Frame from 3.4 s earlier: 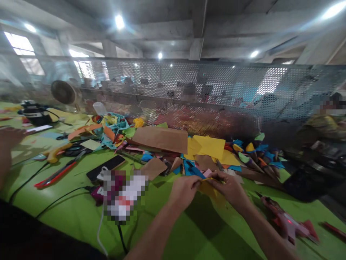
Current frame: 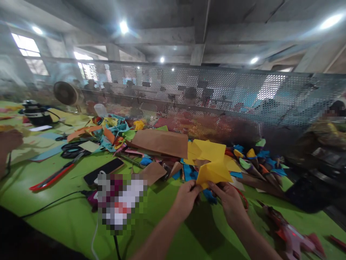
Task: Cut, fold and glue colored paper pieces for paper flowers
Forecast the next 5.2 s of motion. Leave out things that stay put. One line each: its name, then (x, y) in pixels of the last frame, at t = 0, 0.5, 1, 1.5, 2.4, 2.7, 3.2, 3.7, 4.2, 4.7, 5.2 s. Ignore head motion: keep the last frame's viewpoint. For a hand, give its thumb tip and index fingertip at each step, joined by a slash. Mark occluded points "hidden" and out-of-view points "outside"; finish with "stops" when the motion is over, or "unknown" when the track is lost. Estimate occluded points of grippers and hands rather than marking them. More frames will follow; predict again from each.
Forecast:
creased yellow paper square: (213, 174) (210, 173) (209, 171) (210, 174) (202, 181) (201, 180) (209, 174) (206, 172) (209, 173) (215, 175) (216, 174)
right hand: (208, 181)/(209, 185) (206, 184)/(205, 182) (206, 183)/(208, 185) (205, 186)/(205, 188) (200, 192)/(198, 187) (200, 192)/(198, 189) (204, 184)/(203, 185) (205, 185)/(204, 187) (203, 185)/(202, 186) (207, 182)/(205, 184) (207, 182)/(207, 182)

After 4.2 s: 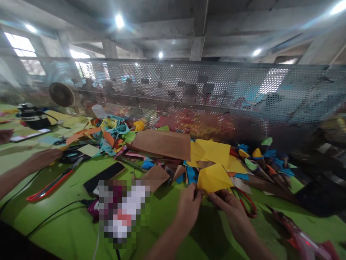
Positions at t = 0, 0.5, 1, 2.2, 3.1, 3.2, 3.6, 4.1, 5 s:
creased yellow paper square: (214, 178) (220, 181) (222, 179) (210, 179) (215, 187) (217, 192) (218, 204) (225, 201) (215, 201)
left hand: (203, 190)/(202, 195) (203, 190)/(206, 195) (205, 193)/(206, 202) unknown
right hand: (209, 193)/(207, 193) (213, 189)/(210, 190) (213, 189)/(212, 188) (208, 195)/(209, 198) (220, 187)/(221, 176) (222, 186)/(226, 170) (212, 194)/(212, 196) (224, 186)/(224, 189) (214, 194)/(213, 192)

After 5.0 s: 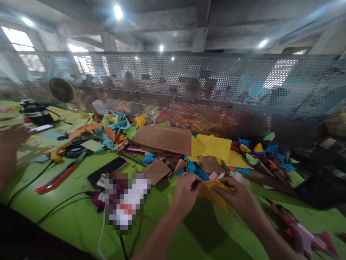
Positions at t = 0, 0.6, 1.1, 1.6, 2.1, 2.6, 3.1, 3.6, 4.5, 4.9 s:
creased yellow paper square: (214, 193) (212, 188) (220, 197) (218, 198) (208, 190) (206, 188) (201, 179) (206, 187) (216, 200) (213, 196)
left hand: (203, 182)/(204, 187) (201, 177)/(197, 185) (208, 184)/(208, 191) (208, 186)/(208, 191) (199, 180)/(200, 180) (202, 180)/(201, 176) (194, 172)/(192, 171) (200, 177)/(197, 174) (208, 184)/(206, 186) (206, 183)/(204, 185)
right hand: (213, 186)/(213, 185) (220, 186)/(217, 169) (221, 190)/(215, 182) (221, 190)/(215, 184) (220, 189)/(209, 181) (216, 184)/(213, 176) (239, 150)/(241, 135) (218, 176)/(214, 171) (226, 183)/(226, 182) (225, 180)/(222, 174)

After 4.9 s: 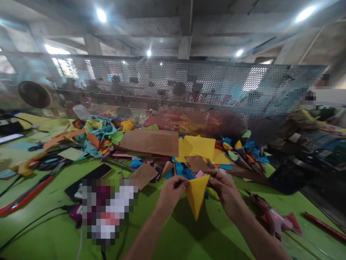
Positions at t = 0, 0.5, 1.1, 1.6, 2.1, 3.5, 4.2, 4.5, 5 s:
left hand: (191, 182)/(189, 185) (190, 182)/(189, 186) (194, 186)/(190, 188) (195, 187)/(194, 188) (194, 187)/(193, 189) (191, 189)/(192, 178) (194, 185)/(191, 186) (193, 181)/(192, 185) (192, 182)/(193, 183)
right hand: (207, 177)/(205, 172) (205, 179)/(205, 176) (205, 178)/(205, 183) (202, 181)/(204, 184) (207, 177)/(205, 179) (199, 182)/(199, 182) (202, 181)/(202, 180) (204, 179)/(204, 177) (203, 179)/(204, 177)

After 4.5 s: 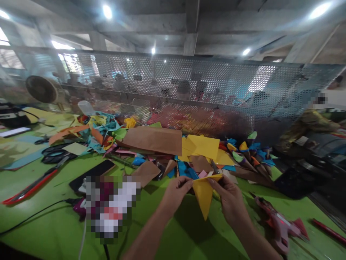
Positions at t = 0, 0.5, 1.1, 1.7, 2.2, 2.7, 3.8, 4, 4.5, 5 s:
creased yellow paper square: (204, 194) (203, 193) (201, 196) (198, 188) (200, 186) (203, 183) (201, 188) (200, 191) stops
left hand: (197, 181)/(196, 185) (196, 182)/(197, 183) (196, 185)/(197, 187) (191, 181)/(190, 187) (192, 179)/(191, 187) (194, 179)/(193, 184) (199, 187)/(196, 190) (198, 188)/(194, 190) (201, 192)/(202, 190) (198, 191)/(199, 196)
right hand: (208, 179)/(209, 177) (208, 179)/(209, 177) (205, 182)/(205, 181) (197, 188)/(195, 184) (200, 186)/(197, 182) (202, 184)/(200, 180) (201, 185)/(200, 179) (201, 185)/(200, 179) (206, 182)/(207, 173) (202, 185)/(202, 184)

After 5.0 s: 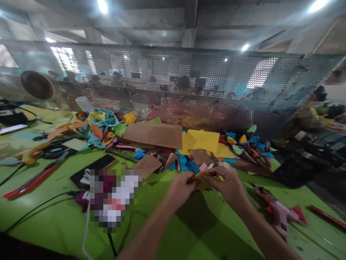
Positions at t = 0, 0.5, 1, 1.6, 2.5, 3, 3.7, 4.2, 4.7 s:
creased yellow paper square: (203, 181) (206, 176) (208, 177) (203, 185) (193, 182) (196, 180) (197, 185) (198, 187) (200, 190)
left hand: (199, 181)/(200, 186) (192, 172)/(194, 179) (191, 169)/(193, 171) (197, 175)/(199, 173) (191, 169)/(192, 171) (194, 171)/(194, 175) (194, 172)/(195, 177) (195, 174)/(197, 177) (199, 176)/(200, 182)
right hand: (203, 174)/(203, 174) (209, 170)/(209, 170) (208, 171)/(210, 172) (201, 176)/(203, 178) (203, 174)/(204, 174) (206, 172)/(205, 172) (206, 172)/(205, 172) (204, 173)/(204, 174) (204, 175)/(204, 176)

